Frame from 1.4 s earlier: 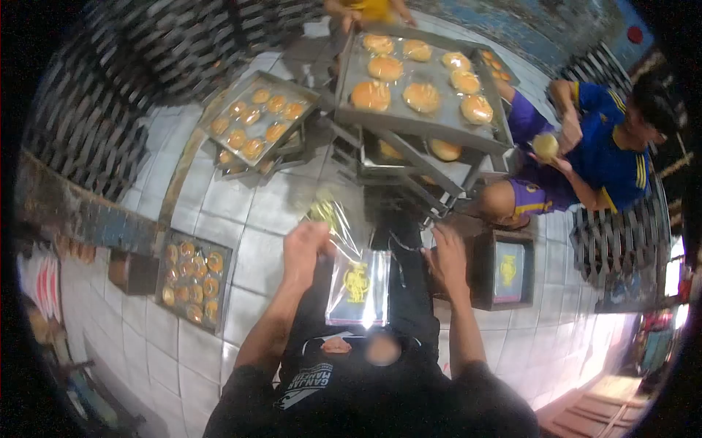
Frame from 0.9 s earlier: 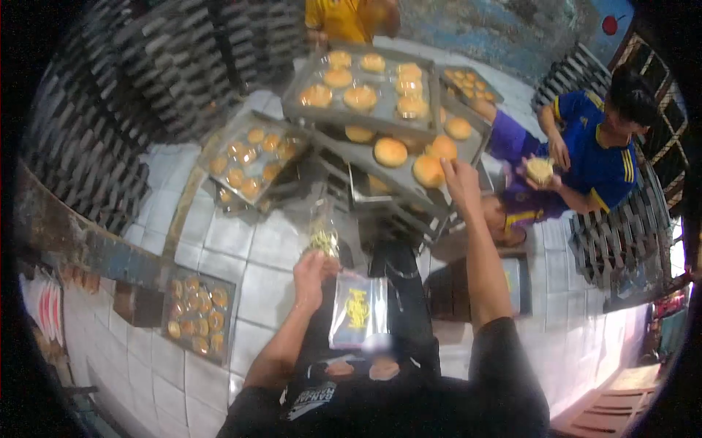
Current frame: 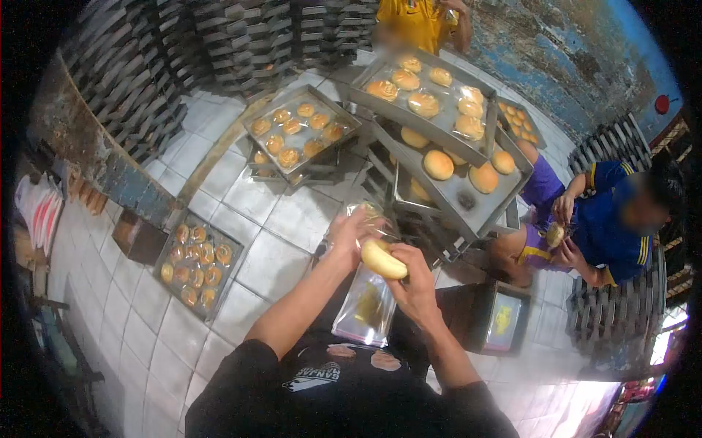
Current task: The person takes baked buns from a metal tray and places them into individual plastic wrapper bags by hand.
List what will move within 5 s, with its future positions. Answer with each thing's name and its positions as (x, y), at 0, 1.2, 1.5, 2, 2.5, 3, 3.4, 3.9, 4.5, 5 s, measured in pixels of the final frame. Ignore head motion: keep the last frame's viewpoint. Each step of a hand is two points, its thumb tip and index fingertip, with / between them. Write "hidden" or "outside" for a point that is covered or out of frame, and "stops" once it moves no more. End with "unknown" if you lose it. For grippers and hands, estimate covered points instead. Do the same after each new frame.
round golden bun: (383, 260) (361, 219) (344, 223) (349, 227) (347, 228) (363, 258) (361, 260) (397, 235) (462, 196) (462, 196)
clear plastic wrapper with yellow logo: (367, 222) (361, 224) (344, 228) (350, 233) (353, 231) (364, 255) (362, 252) (396, 238) (462, 196) (462, 196)
left hand: (364, 206)/(369, 211) (333, 208)/(365, 208) (316, 212)/(344, 205) (325, 213)/(353, 211) (314, 213)/(338, 211) (348, 236)/(359, 238) (337, 221)/(336, 231) (350, 231)/(358, 232) (363, 295)/(364, 282) (361, 294)/(366, 279)
right hand: (387, 271)/(394, 251) (346, 285)/(350, 281) (348, 268)/(356, 265) (341, 291)/(360, 291) (358, 320)/(361, 314) (379, 245)/(378, 239) (389, 222)/(391, 239) (416, 255)/(409, 259) (401, 299)/(400, 282) (399, 304)/(402, 296)

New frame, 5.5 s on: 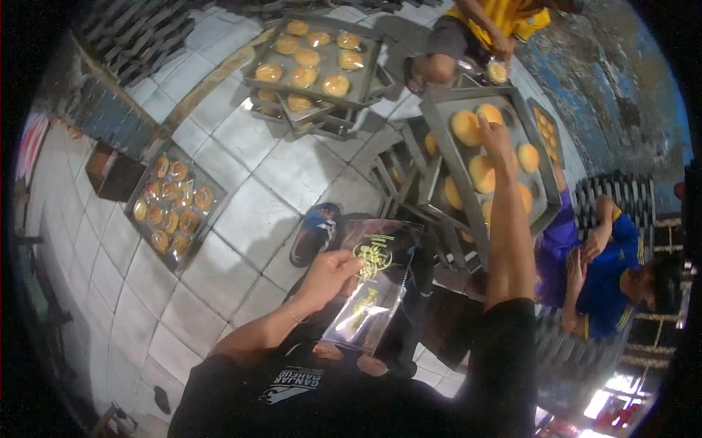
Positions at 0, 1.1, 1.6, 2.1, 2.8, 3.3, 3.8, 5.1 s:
round golden bun: (466, 127) (430, 288) (387, 259) (377, 235) (347, 223) (347, 225) (360, 238) (386, 311)
clear plastic wrapper with yellow logo: (373, 257) (406, 244) (383, 243) (378, 247) (346, 230) (346, 232) (366, 259) (386, 301)
left hand: (361, 261)/(359, 273) (405, 248)/(422, 252) (366, 259)/(387, 252) (343, 213)/(389, 214) (310, 200)/(351, 197) (313, 203)/(351, 199) (320, 211)/(356, 206) (370, 243)/(373, 249)
right hand: (475, 114)/(480, 131) (420, 299)/(432, 292) (379, 286)/(378, 261) (375, 308)/(376, 297) (366, 407)/(367, 398) (380, 320)/(380, 319) (387, 311)/(397, 299) (407, 280)/(407, 282)

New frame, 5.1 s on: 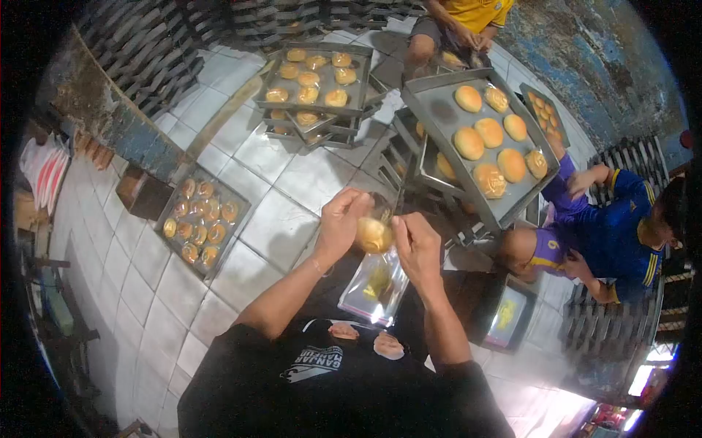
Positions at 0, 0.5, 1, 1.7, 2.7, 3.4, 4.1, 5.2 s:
round golden bun: (374, 234) (367, 227) (442, 107) stops
round golden bun: (468, 142) (468, 142) (468, 142) (468, 142) (389, 233) (368, 201) (372, 188) (373, 230)
clear plastic wrapper with yellow logo: (374, 227) (367, 229) (442, 107) stops
clear plastic wrapper with yellow logo: (375, 286) (375, 286) (375, 286) (388, 239) (375, 187) (367, 192) (371, 195) (373, 224)
left hand: (363, 196)/(369, 204) (338, 221)/(339, 232) (384, 259)/(392, 234) (380, 246)/(377, 252) (372, 175)/(379, 180) (354, 185)/(369, 177) (347, 177)/(380, 183) (362, 201)/(371, 203)
right hand: (397, 220)/(400, 224) (382, 252)/(381, 258) (476, 141)/(491, 122) (473, 190)/(480, 177) (401, 249)/(399, 234) (375, 230)/(371, 205) (359, 243)/(361, 240) (398, 213)/(399, 219)

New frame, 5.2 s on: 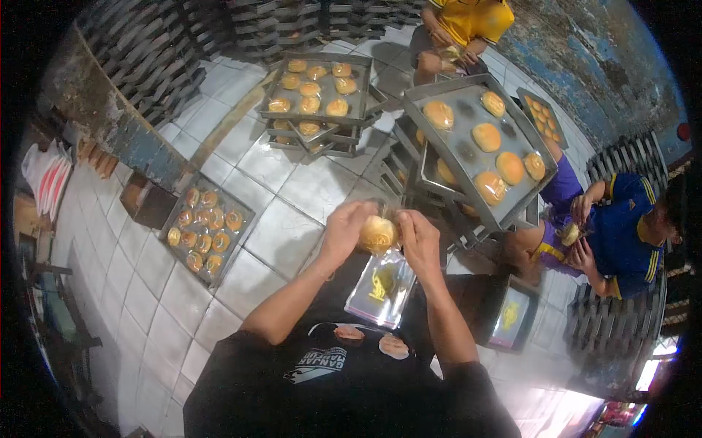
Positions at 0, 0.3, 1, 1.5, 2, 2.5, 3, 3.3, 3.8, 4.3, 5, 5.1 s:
round golden bun: (377, 234) (378, 241) (434, 204) (469, 149) stops
round golden bun: (509, 168) (509, 168) (509, 168) (509, 168) (510, 167) (511, 173) (402, 247) (412, 226) (383, 200) (372, 192) (385, 228) (382, 231)
clear plastic wrapper with yellow logo: (377, 229) (379, 231) (434, 204) (469, 149) stops
clear plastic wrapper with yellow logo: (381, 287) (381, 287) (381, 287) (386, 274) (367, 237) (373, 226) (385, 201) (402, 207) (383, 195) (373, 199) (384, 225) (382, 226)
left hand: (366, 205)/(375, 208) (363, 197)/(370, 205) (382, 210)/(381, 196) (380, 279)/(387, 275) (369, 237)/(368, 245) (368, 225)/(373, 233) (378, 184)/(385, 186) (397, 201)/(414, 211) (380, 209)/(393, 209) (348, 180)/(384, 183) (371, 204)/(381, 209) (376, 202)/(381, 201)
right hand: (402, 216)/(402, 223) (405, 201)/(405, 215) (438, 216)/(455, 196) (411, 277)/(420, 259) (515, 152)/(519, 152) (510, 177)/(514, 172) (414, 262)/(421, 242) (424, 247)/(427, 231) (382, 238)/(380, 211) (375, 243)/(375, 235) (405, 216)/(404, 209) (401, 216)/(402, 210)

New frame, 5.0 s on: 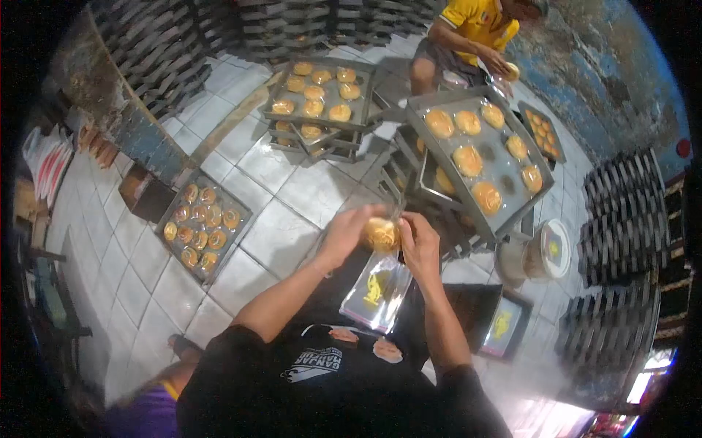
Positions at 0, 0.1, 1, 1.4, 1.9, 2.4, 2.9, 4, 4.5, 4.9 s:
round golden bun: (382, 233) (379, 235) (360, 238) (479, 195) (351, 96) stops
round golden bun: (443, 182) (443, 182) (443, 182) (443, 182) (443, 182) (443, 182) (447, 180) (367, 227) (387, 205) (367, 200)
clear plastic wrapper with yellow logo: (382, 230) (379, 231) (361, 240) (479, 195) (351, 96) stops
clear plastic wrapper with yellow logo: (375, 291) (375, 291) (375, 291) (375, 291) (375, 291) (379, 276) (373, 226) (370, 208) (384, 207) (366, 208)
left hand: (370, 208)/(380, 214) (376, 207)/(380, 206) (336, 237)/(340, 245) (400, 229)/(400, 210) (375, 272)/(381, 264) (379, 263)/(381, 265) (357, 222)/(363, 231) (360, 203)/(379, 205) (366, 194)/(389, 193) (339, 185)/(372, 183)
right hand: (402, 222)/(402, 215) (399, 221)/(400, 216) (392, 250)/(390, 266) (483, 217)/(502, 197) (409, 297)/(420, 272) (459, 257)/(458, 248) (443, 163)/(457, 162) (372, 263)/(374, 235) (392, 237)/(390, 217) (361, 302)/(371, 298)

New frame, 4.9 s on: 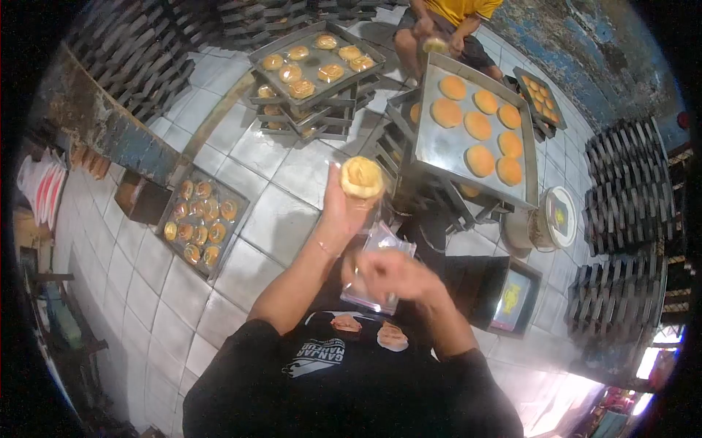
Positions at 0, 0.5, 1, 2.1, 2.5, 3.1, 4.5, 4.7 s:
round golden bun: (361, 177) (343, 173) (344, 174) (364, 178) (363, 178) (377, 213) (406, 206) (448, 150)
clear plastic wrapper with yellow logo: (361, 185) (344, 181) (346, 184) (366, 187) (365, 186) (376, 215) (406, 208) (448, 150)
left hand: (329, 164)/(364, 159) (315, 165)/(343, 156) (316, 164)/(346, 156) (339, 163)/(365, 160) (336, 161)/(366, 161) (353, 182)/(376, 185) (368, 200)/(371, 196) (379, 223)/(374, 206)
right hand: (358, 290)/(368, 284) (358, 316)/(369, 308) (369, 238)/(377, 233) (366, 233)/(372, 225) (364, 235)/(373, 225) (389, 232)/(391, 220) (407, 224)/(418, 202) (460, 173)/(476, 157)

